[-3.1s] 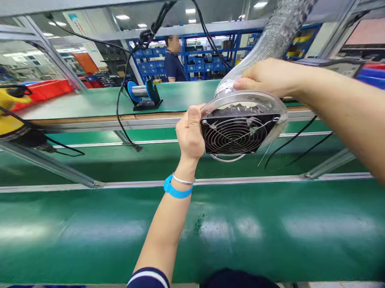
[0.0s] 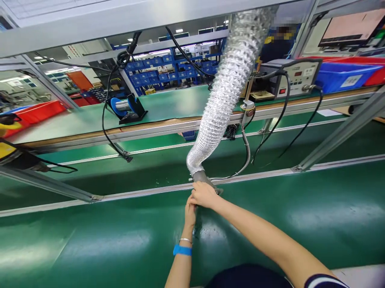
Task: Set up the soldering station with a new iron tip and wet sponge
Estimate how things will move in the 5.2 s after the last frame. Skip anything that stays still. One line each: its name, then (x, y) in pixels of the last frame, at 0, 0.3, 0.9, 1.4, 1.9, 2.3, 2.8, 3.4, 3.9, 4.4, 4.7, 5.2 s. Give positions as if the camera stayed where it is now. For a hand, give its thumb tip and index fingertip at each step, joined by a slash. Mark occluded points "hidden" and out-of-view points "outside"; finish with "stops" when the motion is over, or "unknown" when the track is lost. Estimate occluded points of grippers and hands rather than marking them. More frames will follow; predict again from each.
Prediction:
fume extractor hood with foil duct: (203, 184) (212, 181) (204, 184) stops
black soldering iron stand: (260, 88) (260, 88) (260, 88) (260, 88) (260, 88) (267, 87) (301, 104) (258, 196) (247, 198) (248, 201) (251, 202) (253, 200)
corded soldering iron: hidden hidden hidden hidden hidden hidden (332, 98) (272, 207) (255, 211) (255, 221) (257, 216) (276, 204)
yellow square sponge: (262, 94) (262, 94) (262, 94) (262, 94) (276, 101) (290, 108) (314, 119) (268, 212) (251, 210) (255, 215) (258, 214) (260, 212)
left hand: (193, 199)/(195, 194) (203, 193)/(205, 193) (186, 191)/(195, 189) (188, 221)/(189, 218) (192, 240)/(192, 238) (198, 236)/(198, 234) (200, 227)/(200, 225) (248, 192)/(257, 197) (244, 195)/(245, 198) (254, 209)/(242, 200) (252, 208)/(242, 202) (245, 177)/(239, 177)
right hand: (188, 203)/(194, 194) (195, 196)/(200, 190) (229, 193)/(228, 197) (306, 93)/(301, 91) (251, 98)/(272, 88) (257, 95)/(274, 89) (299, 125)/(321, 114) (265, 214)/(270, 207) (249, 217)/(253, 205) (277, 225)/(272, 214) (295, 168)/(296, 159) (251, 89)/(242, 89)

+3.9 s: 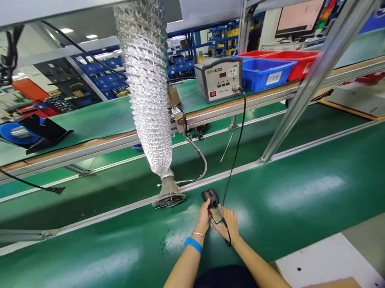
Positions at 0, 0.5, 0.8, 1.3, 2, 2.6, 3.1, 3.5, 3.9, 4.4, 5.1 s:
corded soldering iron: (220, 214) (220, 224) (224, 218) (221, 214) (221, 214) (224, 213) (225, 213) (255, 219) (267, 214) stops
yellow square sponge: (216, 214) (220, 218) (223, 216) (222, 216) (222, 216) (222, 216) (222, 216) (222, 216) (222, 216) (225, 215) (227, 216)
round metal tin: hidden hidden hidden hidden hidden (204, 218) (196, 217) stops
left hand: (209, 200)/(212, 201) (219, 213)/(210, 204) (218, 211)/(211, 205) (191, 190)/(190, 188) (188, 204)/(188, 203) (188, 220)/(194, 217) (197, 222)/(191, 215) (218, 230)/(217, 219) (221, 223)/(221, 217) (223, 221)/(222, 217) (221, 220)/(221, 218)
right hand: (216, 221)/(220, 207) (242, 223)/(239, 212) (237, 172)/(235, 165) (179, 96)/(174, 96) (172, 61)/(175, 55) (209, 225)/(211, 223) (226, 218)/(226, 211) (259, 227)/(258, 223) (236, 220)/(234, 211) (230, 222)/(228, 214) (231, 224)/(228, 215)

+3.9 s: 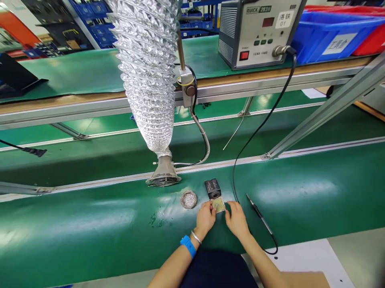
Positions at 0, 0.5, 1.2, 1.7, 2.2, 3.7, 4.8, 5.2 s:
black soldering iron stand: (214, 193) (214, 193) (214, 193) (214, 193) (212, 192) (189, 206) stops
yellow square sponge: (218, 205) (219, 205) (220, 206) (219, 205) (194, 207) (159, 234) (170, 225) (170, 223)
left hand: (213, 210)/(213, 205) (215, 209)/(214, 205) (213, 207)/(214, 206) (215, 211)/(218, 212) (191, 209)/(186, 210) (159, 226)/(162, 221) (171, 211)/(173, 211) (171, 212)/(175, 206)
right hand: (229, 211)/(228, 202) (222, 211)/(221, 203) (222, 213)/(221, 204) (222, 213)/(222, 203) (206, 199)/(224, 188) (191, 218)/(200, 208) (193, 215)/(202, 205) (195, 217)/(202, 205)

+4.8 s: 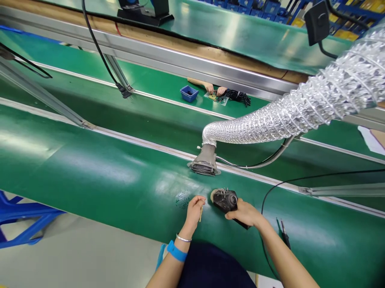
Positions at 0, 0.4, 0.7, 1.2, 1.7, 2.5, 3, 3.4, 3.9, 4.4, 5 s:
yellow square sponge: (201, 212) (201, 210) (196, 185) stops
left hand: (204, 199)/(205, 200) (204, 201)/(207, 196) (200, 186)/(201, 185) (224, 198)/(225, 198) (215, 182)/(215, 186) (202, 181)/(201, 182) (205, 195)/(205, 193) (205, 196)/(205, 194) stops
right hand: (227, 214)/(235, 208) (229, 217)/(235, 207) (229, 217)/(235, 206) (228, 216)/(233, 204) (230, 218)/(235, 205) (230, 211)/(228, 203) unknown

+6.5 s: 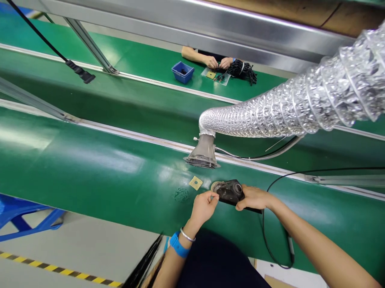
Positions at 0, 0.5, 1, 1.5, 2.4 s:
left hand: (218, 198)/(220, 200) (218, 204)/(225, 195) (201, 198)/(205, 198) (204, 198)/(206, 199) (207, 197)/(208, 197)
right hand: (238, 210)/(239, 197) (238, 210)/(240, 196) (238, 207)/(238, 200) (241, 201)/(246, 200) (241, 211)/(239, 198)

